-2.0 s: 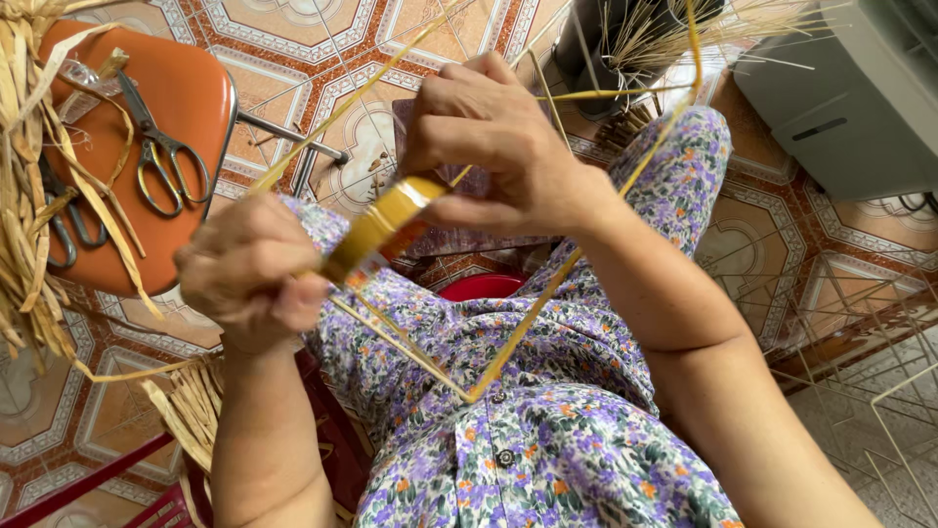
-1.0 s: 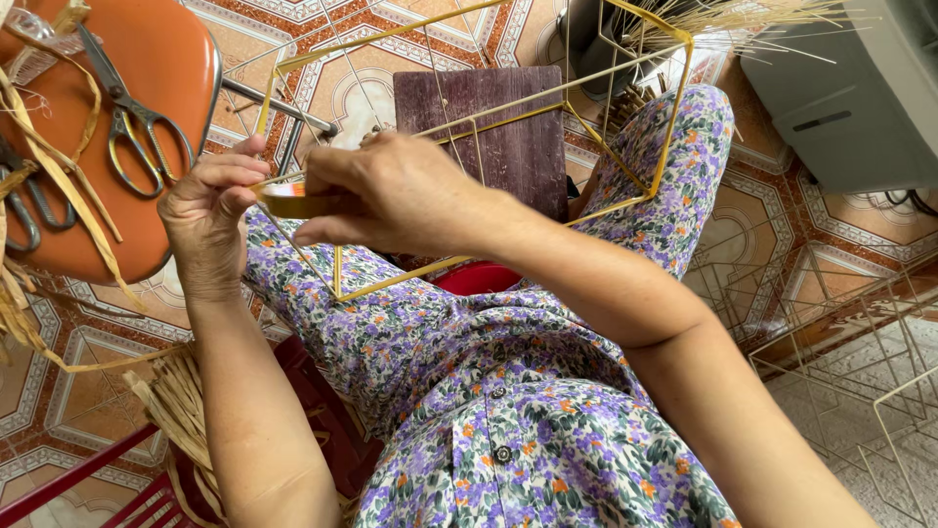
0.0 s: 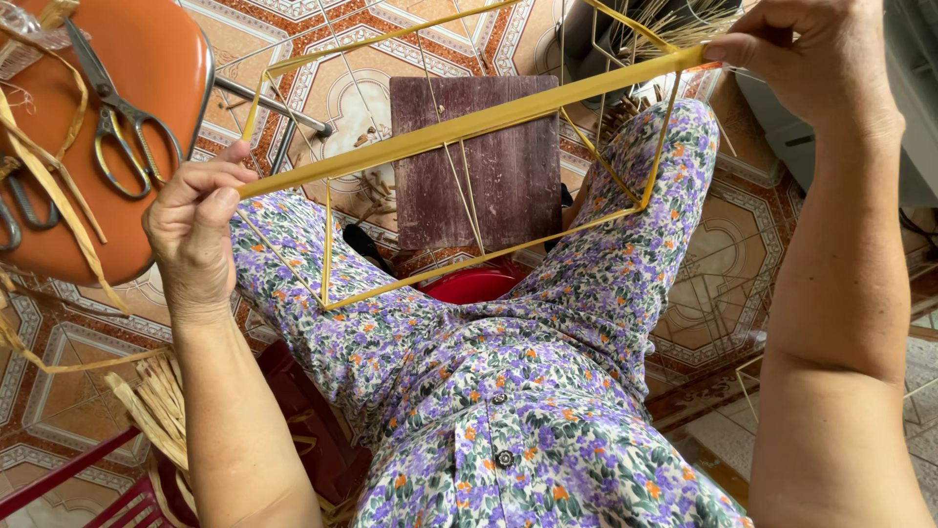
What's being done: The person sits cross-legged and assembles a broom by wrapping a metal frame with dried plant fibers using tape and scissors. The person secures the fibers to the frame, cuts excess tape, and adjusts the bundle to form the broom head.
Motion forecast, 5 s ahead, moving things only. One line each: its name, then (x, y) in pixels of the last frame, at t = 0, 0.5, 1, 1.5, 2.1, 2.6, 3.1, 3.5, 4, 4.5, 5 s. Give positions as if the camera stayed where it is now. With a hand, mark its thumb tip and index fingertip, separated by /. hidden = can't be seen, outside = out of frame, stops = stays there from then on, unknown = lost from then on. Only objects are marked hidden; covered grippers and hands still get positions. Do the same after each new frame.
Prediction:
yellow tape roll: (733, 53) (624, 97) (620, 80) (621, 86) (624, 78) (616, 91) (625, 86) (624, 85) (630, 82) (633, 71) (633, 71)
yellow-taped wire frame: (462, 147) (457, 142) (454, 160) (450, 158) (451, 151) (447, 150) (452, 146) (453, 149) (460, 146) (463, 141) (464, 126)
left hand: (230, 184)/(240, 181) (274, 176)/(281, 175) (321, 263)/(323, 257) (313, 247)/(316, 223) (284, 205)/(298, 172) (328, 251)/(335, 248) (326, 252)/(334, 251) (326, 250)/(335, 247) (319, 254)/(327, 256) (397, 122)/(386, 80) (444, 133)/(437, 121)
right hand: (723, 48)/(732, 39) (580, 93)/(562, 83) (469, 112)/(465, 107) (460, 114)/(459, 110) (472, 102)/(467, 104) (468, 104)/(460, 110) (470, 101)/(460, 104) (469, 100)/(466, 105) (469, 104)/(469, 105) (445, 110)/(432, 78) (633, 129)/(619, 109)

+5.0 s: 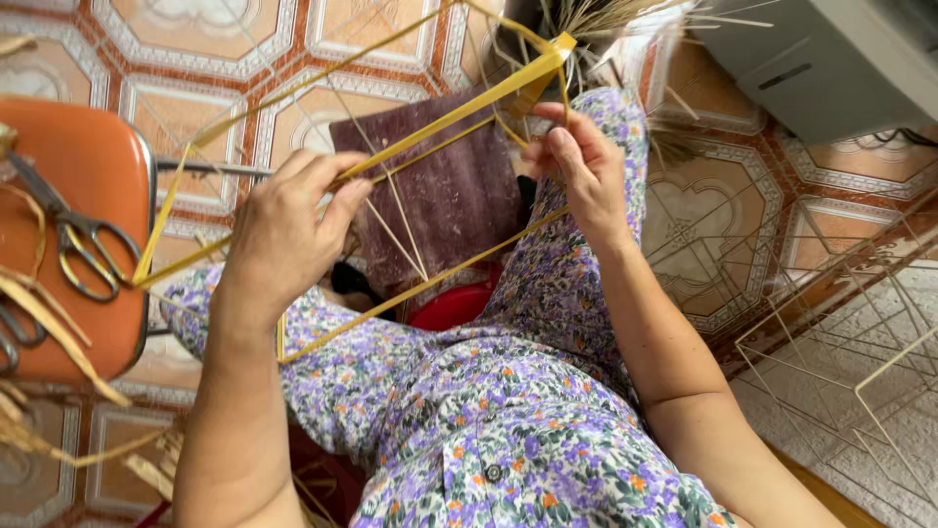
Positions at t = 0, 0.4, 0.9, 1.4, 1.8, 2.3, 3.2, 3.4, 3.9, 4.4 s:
yellow tape roll: (528, 91) (528, 91) (528, 91) (528, 91) (528, 91) (528, 91) (539, 78) (536, 70) (554, 82) (621, 29)
yellow-taped wire frame: (388, 169) (391, 167) (398, 162) (385, 164) (380, 159) (359, 171) stops
large dark metal scissors: (70, 227) (70, 227) (70, 227) (31, 230) (189, 131) (547, 22) (634, 81) (590, 100) (581, 103) (622, 141)
left hand: (363, 185)/(356, 174) (390, 167)/(370, 139) (130, 239)/(86, 258) (60, 233)/(74, 240) (199, 171)/(244, 129) (532, 55)/(542, 56) (514, 68)/(525, 49) (538, 25)/(539, 5) (581, 76)/(564, 66) (593, 81)/(605, 65)
right hand: (564, 129)/(547, 111) (590, 113)/(576, 96) (595, 105)/(586, 88) (584, 119)/(582, 91) (572, 123)/(566, 93) (597, 123)/(606, 89) (588, 116)/(613, 75) (555, 121)/(580, 82) (555, 141)/(576, 93) (582, 181)/(609, 134)

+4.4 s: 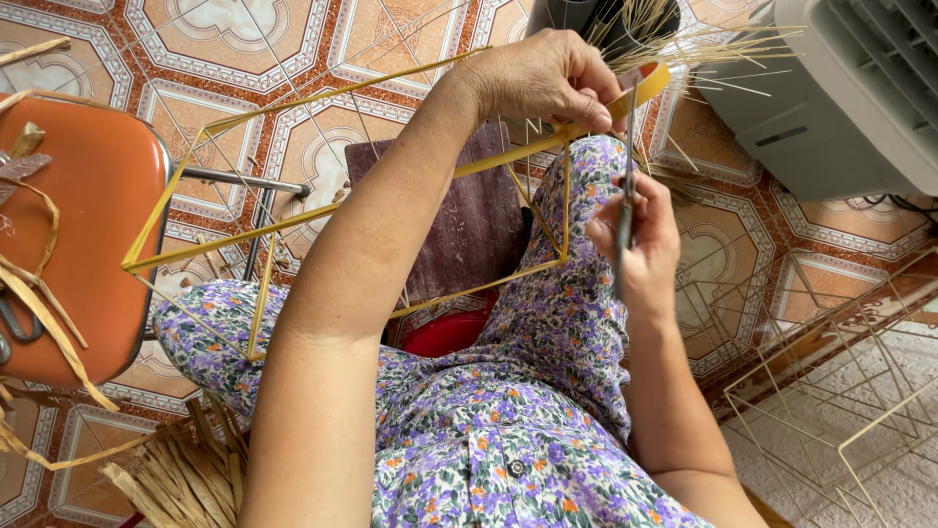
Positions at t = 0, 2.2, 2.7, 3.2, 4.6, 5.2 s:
yellow tape roll: (633, 91) hidden hidden hidden (205, 363) (420, 491)
yellow-taped wire frame: (366, 198) (366, 198) (368, 201) (383, 187) (456, 196) (417, 269)
large dark metal scissors: (627, 191) (696, 141) (592, 102) (652, 86) (384, 450) (573, 431)
right hand: (587, 225)/(615, 182) (641, 158)/(668, 132) (568, 98)/(591, 88) (603, 95)/(629, 83) (437, 421)/(397, 401) (517, 449)/(525, 387)

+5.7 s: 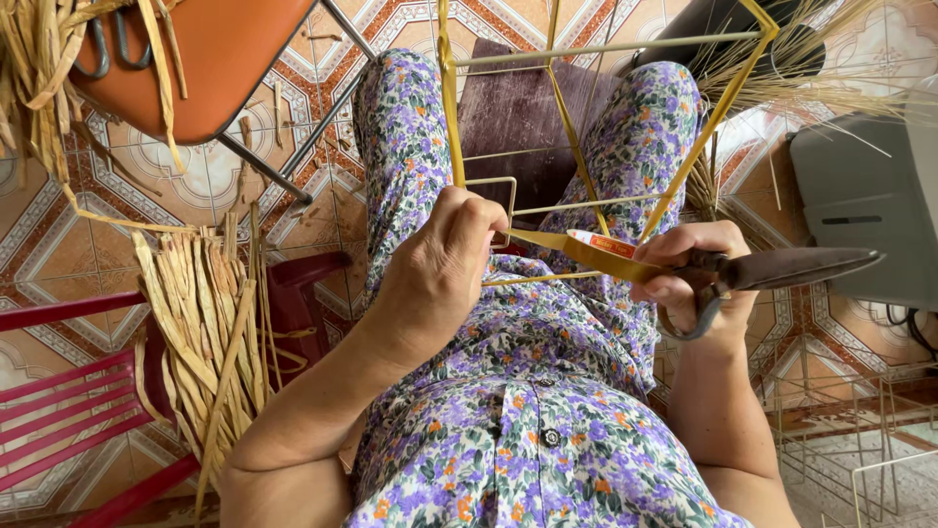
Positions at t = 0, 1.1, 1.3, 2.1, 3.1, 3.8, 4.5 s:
yellow tape roll: (613, 255) (592, 241) (590, 241) (593, 243) (598, 246) stops
yellow-taped wire frame: (579, 125) (541, 135) (540, 134) (543, 136) (559, 134) stops
large dark metal scissors: (733, 273) (708, 248) (704, 248) (705, 249) (714, 251) stops
left hand: (488, 232)/(496, 220) (496, 212)/(484, 209) (496, 212)/(484, 209) (497, 214)/(486, 210) (501, 219)/(494, 213) (499, 220)/(493, 213) (496, 231)/(493, 216)
right hand: (653, 284)/(670, 256) (631, 264)/(649, 232) (626, 266)/(646, 234) (631, 268)/(647, 236) (644, 263)/(657, 233) stops

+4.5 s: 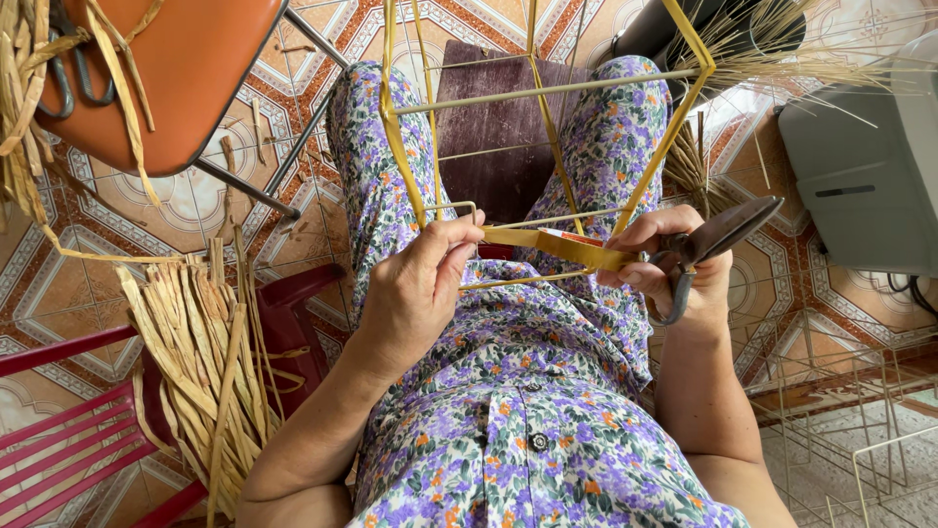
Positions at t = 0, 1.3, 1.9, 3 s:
yellow tape roll: (582, 248) (537, 290) (518, 278) (496, 281)
yellow-taped wire frame: (535, 135) (539, 139) (530, 139) (514, 139)
large dark metal scissors: (699, 249) (659, 288) (635, 277) (595, 288)
left hand: (472, 243)/(467, 230) (456, 247)/(456, 222) (457, 246)/(474, 227) (453, 231)/(443, 220)
right hand: (628, 266)/(639, 235) (593, 320)/(593, 291) (567, 310)/(569, 294) (538, 327)/(545, 297)

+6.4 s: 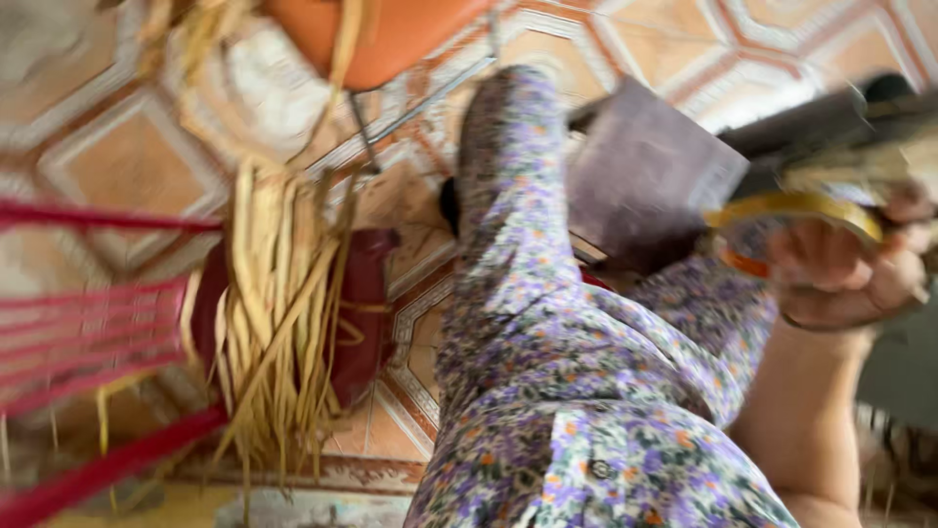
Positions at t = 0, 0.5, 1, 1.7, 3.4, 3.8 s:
yellow tape roll: (791, 235) (820, 281) (831, 318) (799, 340) (661, 250) (602, 211)
large dark metal scissors: (887, 227) outside (932, 330) (881, 347) hidden outside
bare wire frame: outside outside outside outside hidden (935, 307)
left hand: (4, 421)/outside (523, 258)/(542, 211) (740, 258)/(734, 261) (751, 293)/(736, 297) (633, 231)/(632, 242) (561, 204)/(564, 214)
right hand: (906, 243)/(892, 230) (923, 300)/(921, 281) (889, 339)/(881, 308) (846, 350)/(840, 329) unknown

